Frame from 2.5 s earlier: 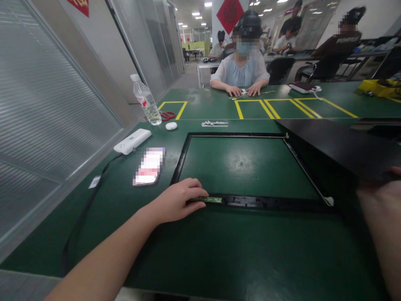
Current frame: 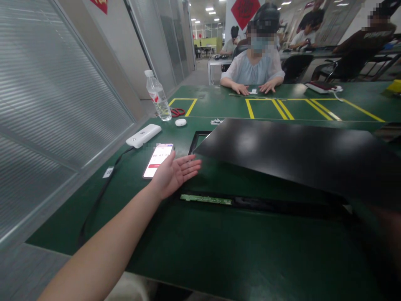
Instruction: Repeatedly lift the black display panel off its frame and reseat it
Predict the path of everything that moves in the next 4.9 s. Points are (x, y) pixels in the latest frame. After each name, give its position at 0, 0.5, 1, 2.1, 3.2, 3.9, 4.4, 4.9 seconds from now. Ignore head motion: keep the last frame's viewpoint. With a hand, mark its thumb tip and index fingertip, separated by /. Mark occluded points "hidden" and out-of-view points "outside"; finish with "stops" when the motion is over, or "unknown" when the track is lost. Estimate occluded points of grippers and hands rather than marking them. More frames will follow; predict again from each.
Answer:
black display panel: (318, 156) (269, 165) (243, 154) (236, 153) (251, 162) stops
left hand: (177, 151)/(195, 157) (184, 160)/(194, 150) (169, 149)/(177, 139) (174, 150)/(179, 141) (191, 163)/(193, 153) (194, 166)/(196, 154) stops

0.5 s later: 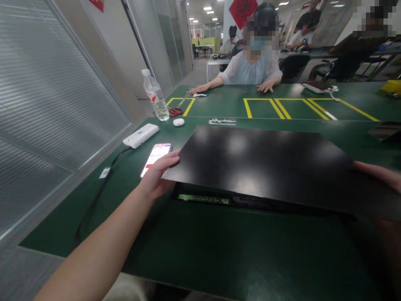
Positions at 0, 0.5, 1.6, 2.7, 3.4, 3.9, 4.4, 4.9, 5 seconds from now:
black display panel: (266, 164) (241, 153) (234, 153) (249, 161) stops
left hand: (181, 160)/(192, 150) (166, 149)/(174, 139) (171, 150)/(176, 141) (189, 163)/(191, 153) (191, 166)/(194, 154) (191, 166)/(193, 155) (193, 166)/(194, 156) stops

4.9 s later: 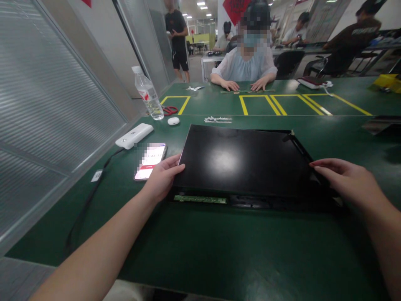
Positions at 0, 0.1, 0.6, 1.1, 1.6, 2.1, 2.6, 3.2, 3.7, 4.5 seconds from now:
left hand: (189, 167)/(190, 155) (189, 167)/(188, 153) (189, 166)/(186, 152) (187, 170)/(186, 158) (188, 172)/(188, 161) (187, 173)/(188, 162) (191, 179)/(190, 162) (190, 193)/(193, 176) (189, 193)/(194, 170) (186, 192)/(192, 171)

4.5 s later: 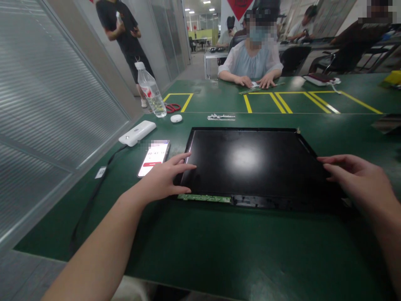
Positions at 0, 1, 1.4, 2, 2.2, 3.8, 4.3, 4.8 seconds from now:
left hand: (189, 190)/(195, 169) (189, 188)/(197, 177) (191, 170)/(188, 157) (183, 168)/(186, 162) (183, 167)/(189, 164) (192, 161)/(183, 149) (189, 163)/(193, 155) (196, 168)/(194, 157)
right hand: (322, 167)/(320, 163) (307, 171)/(301, 165) (323, 166)/(319, 158) (315, 171)/(312, 162) stops

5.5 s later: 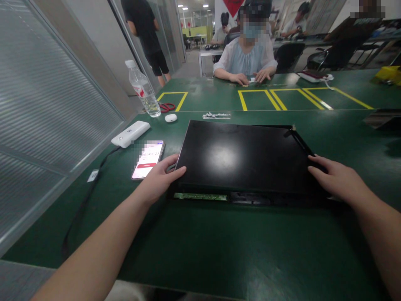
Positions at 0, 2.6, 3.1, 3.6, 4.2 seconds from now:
black display panel: (243, 156) (311, 141) hidden hidden (356, 145)
left hand: (190, 167)/(190, 157) (186, 167)/(189, 157) (195, 186)/(199, 170) stops
right hand: (308, 165)/(307, 159) (371, 164)/(388, 157) unknown

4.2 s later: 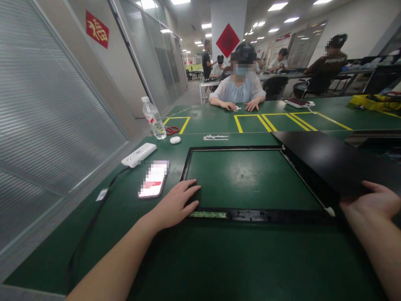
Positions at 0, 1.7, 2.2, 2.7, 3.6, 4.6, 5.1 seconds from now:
black display panel: (341, 162) (338, 156) (320, 155) (279, 168) (229, 171) (236, 175) (239, 175)
left hand: (198, 202)/(202, 187) (197, 197)/(202, 186) (193, 185)/(193, 175) (172, 169)/(185, 167) (162, 173)/(171, 153) (174, 179)/(183, 163) (179, 181)/(187, 165)
right hand: (359, 183)/(369, 181) (359, 176)/(366, 172) (358, 169)/(359, 160) (366, 166)/(364, 172) (320, 176)/(306, 167) (315, 174)/(313, 171) (317, 174)/(316, 172)

